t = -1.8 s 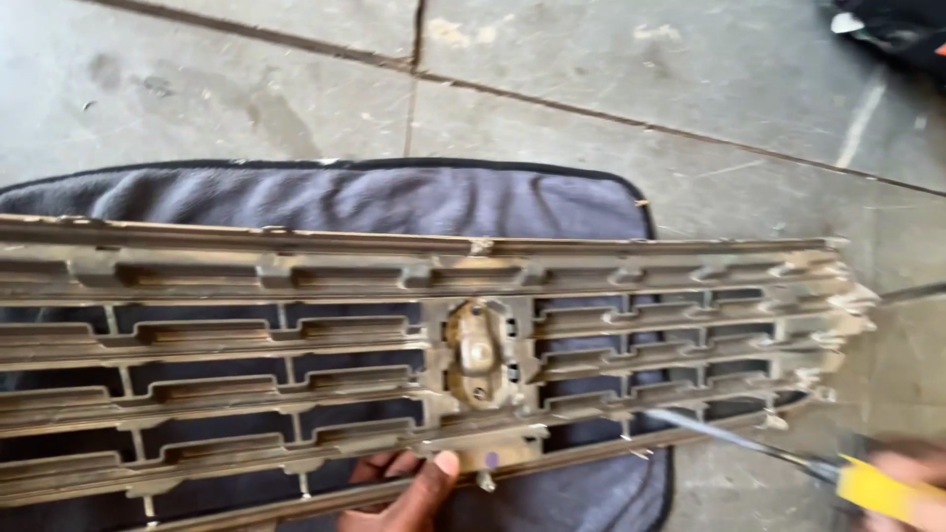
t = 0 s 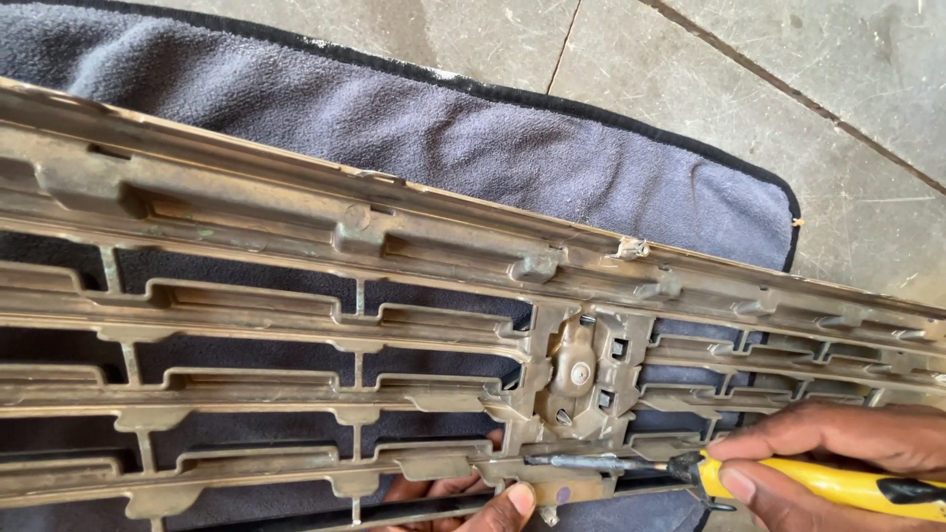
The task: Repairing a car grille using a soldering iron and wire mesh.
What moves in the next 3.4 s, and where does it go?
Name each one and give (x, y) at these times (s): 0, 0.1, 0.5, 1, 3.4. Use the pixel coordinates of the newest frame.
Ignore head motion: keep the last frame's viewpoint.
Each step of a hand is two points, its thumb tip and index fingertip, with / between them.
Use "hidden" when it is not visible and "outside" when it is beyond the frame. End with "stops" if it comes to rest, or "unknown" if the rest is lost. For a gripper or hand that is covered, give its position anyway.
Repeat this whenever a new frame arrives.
yellow-handled soldering iron: (717, 476) (715, 482) (717, 489) (709, 524) (721, 519)
right hand: (735, 460)/(750, 444) (727, 467)/(741, 448) (729, 488)/(725, 459) outside/(761, 508) (921, 530)/(889, 492)

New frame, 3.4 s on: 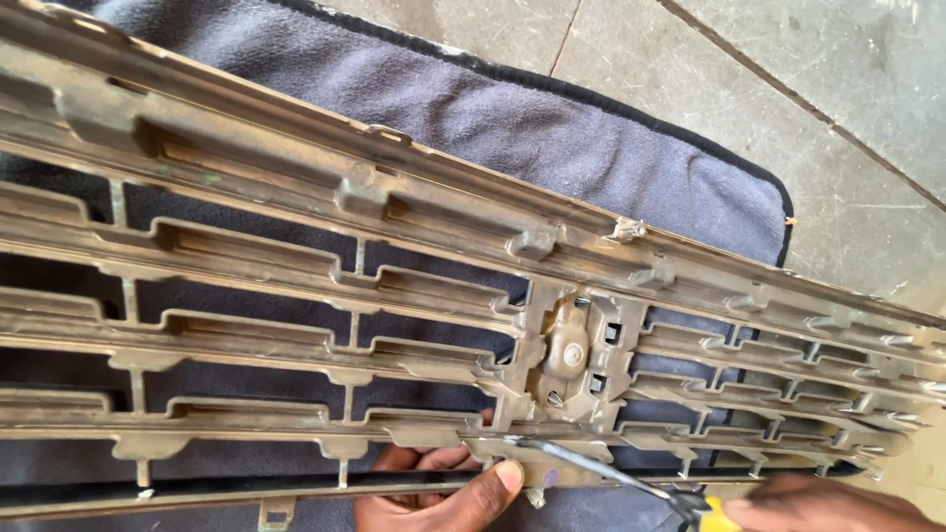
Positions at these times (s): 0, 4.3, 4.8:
left hand: (508, 464)/(459, 412) (498, 451)/(464, 410) (498, 447)/(464, 411)

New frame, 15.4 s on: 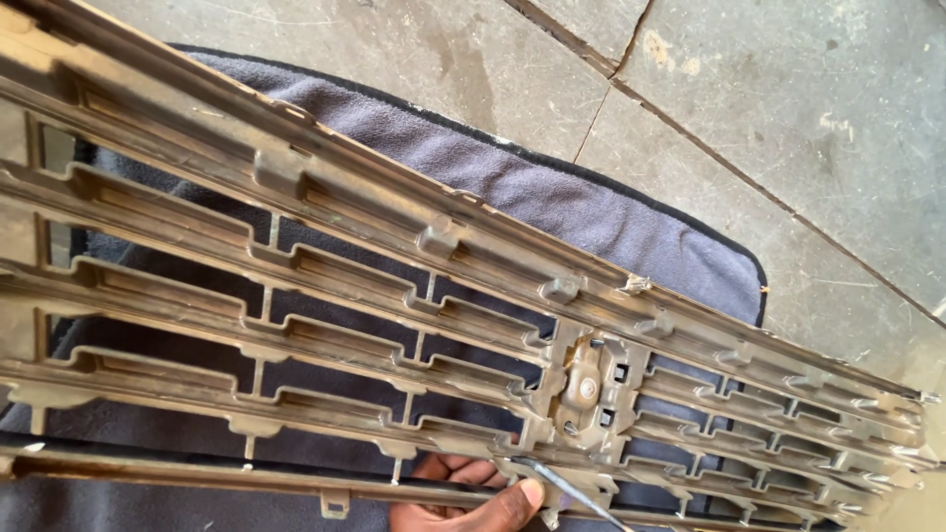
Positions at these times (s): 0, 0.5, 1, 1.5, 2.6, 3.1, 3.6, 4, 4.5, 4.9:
yellow-handled soldering iron: hidden hidden (703, 517) (688, 448) (642, 380) (640, 380) (638, 387) (647, 391) stops

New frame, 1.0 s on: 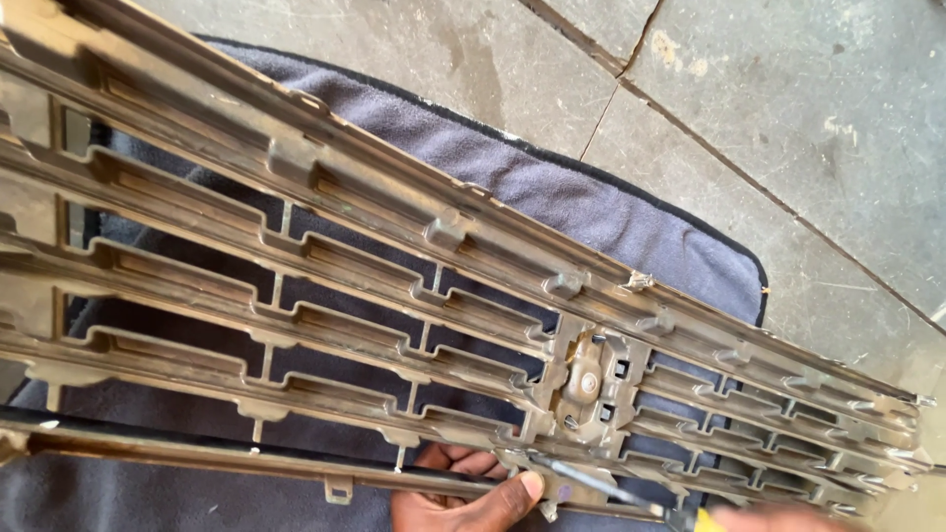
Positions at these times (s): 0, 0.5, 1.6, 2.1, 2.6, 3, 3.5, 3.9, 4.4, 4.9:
yellow-handled soldering iron: (702, 520) (688, 449) (642, 380) (640, 380) (638, 386) (647, 391) (641, 391) (645, 392) (663, 400) (654, 392)
right hand: (822, 497)/(814, 485) (705, 438)/(703, 429) (631, 356)/(663, 370) (629, 360)/(659, 370) (629, 368)/(657, 376) (647, 371)/(670, 381) (632, 368)/(658, 378) (634, 373)/(660, 383) (659, 380)/(687, 393) (641, 373)/(672, 383)

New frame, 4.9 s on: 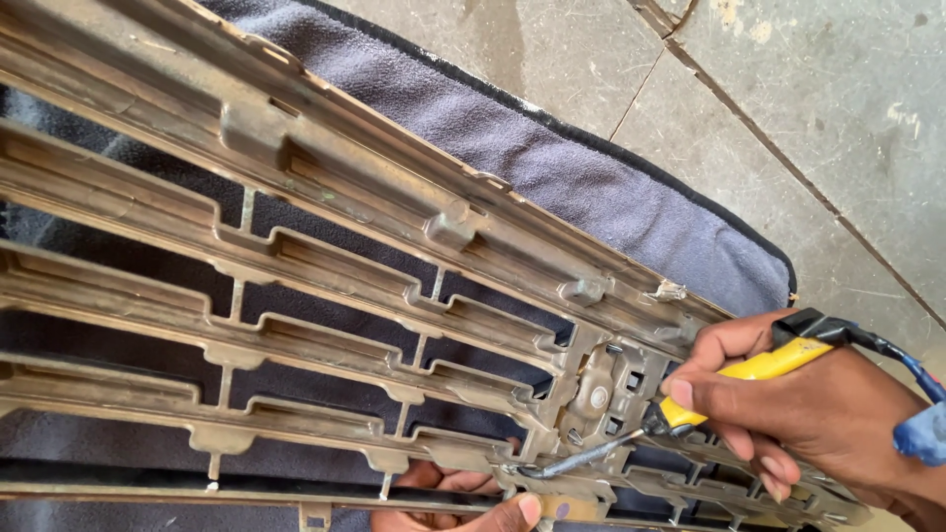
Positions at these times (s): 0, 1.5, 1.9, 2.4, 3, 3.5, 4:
yellow-handled soldering iron: (677, 411) (660, 402) (656, 405) (654, 407) (661, 412) (659, 409) (657, 405)
left hand: (516, 484)/(482, 472) (513, 484)/(481, 425) (510, 486)/(480, 420) (514, 488)/(482, 419) (514, 485)/(481, 426) (516, 481)/(475, 435) (515, 487)/(478, 441)
right hand: (666, 388)/(698, 402) (657, 362)/(689, 393) (646, 372)/(686, 398) (642, 377)/(684, 400) (657, 390)/(693, 408) (648, 379)/(688, 400) (647, 381)/(684, 399)

